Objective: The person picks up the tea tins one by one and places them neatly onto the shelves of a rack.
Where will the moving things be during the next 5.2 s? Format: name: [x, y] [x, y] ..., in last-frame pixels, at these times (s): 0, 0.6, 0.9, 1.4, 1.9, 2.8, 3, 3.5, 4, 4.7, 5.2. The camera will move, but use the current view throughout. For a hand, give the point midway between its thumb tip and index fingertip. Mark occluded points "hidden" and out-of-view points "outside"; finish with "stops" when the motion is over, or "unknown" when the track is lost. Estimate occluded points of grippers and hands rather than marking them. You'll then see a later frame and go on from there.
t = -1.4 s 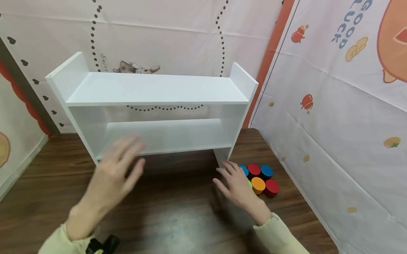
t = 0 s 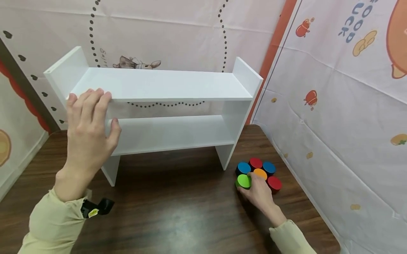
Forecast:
lime green tea tin: [244, 182] [235, 164] [230, 150] [221, 128] [205, 95] [169, 77] [165, 77] [164, 80] stops
right hand: [241, 183] [231, 165] [227, 150] [219, 127] [203, 93] [165, 74] [161, 73] [158, 79] [178, 76] [237, 118] [246, 148]

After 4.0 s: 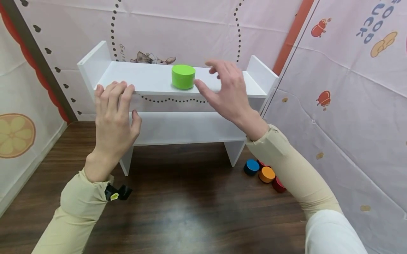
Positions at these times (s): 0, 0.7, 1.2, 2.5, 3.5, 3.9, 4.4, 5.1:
blue tea tin: [252, 167] [252, 167] [252, 167] [250, 166] [247, 159] [245, 152] [242, 140] [235, 118]
right hand: [198, 72] [252, 115] [257, 146] [249, 166] [243, 159] [242, 152] [239, 141] [233, 117]

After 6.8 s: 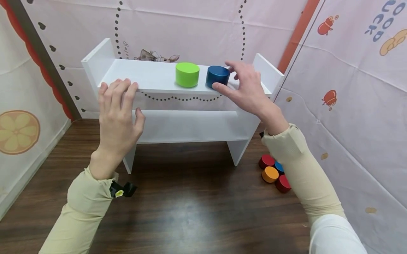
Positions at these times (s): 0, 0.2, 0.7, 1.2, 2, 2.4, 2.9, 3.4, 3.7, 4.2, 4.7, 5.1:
orange tea tin: [270, 174] [270, 174] [270, 174] [270, 174] [271, 173] [269, 173] [266, 169] [264, 158] [263, 149] [259, 137] [257, 122] [257, 99]
right hand: [218, 74] [230, 77] [268, 116] [272, 166] [272, 179] [270, 175] [265, 171] [263, 158] [262, 150] [259, 138] [255, 121] [256, 100]

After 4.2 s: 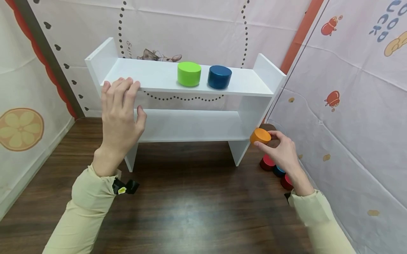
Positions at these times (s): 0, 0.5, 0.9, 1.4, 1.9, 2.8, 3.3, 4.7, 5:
orange tea tin: [260, 138] [258, 122] [259, 99] [254, 77] [250, 78] stops
right hand: [260, 138] [256, 121] [257, 100] [252, 76] [248, 75] [274, 129] [287, 162] [288, 182] [284, 178]

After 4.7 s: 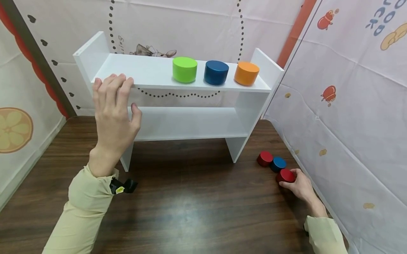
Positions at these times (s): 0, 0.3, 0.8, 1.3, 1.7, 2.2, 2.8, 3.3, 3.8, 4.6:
red tea tin: [286, 177] [283, 174] [274, 166] [264, 158] [256, 155] [244, 149] [229, 139] [211, 128] [197, 124] [182, 126]
right hand: [285, 178] [281, 174] [271, 165] [262, 159] [254, 156] [242, 149] [227, 140] [209, 129] [195, 125] [180, 126]

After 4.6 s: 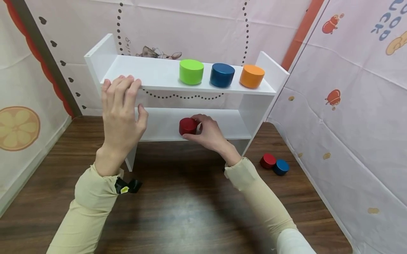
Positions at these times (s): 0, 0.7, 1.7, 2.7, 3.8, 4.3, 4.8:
red tea tin: [268, 161] [268, 161] [268, 160] [266, 161] [261, 151] [259, 149] [253, 145]
right hand: [185, 127] [218, 141] [265, 158] [265, 160] [259, 151] [255, 149] [248, 145]

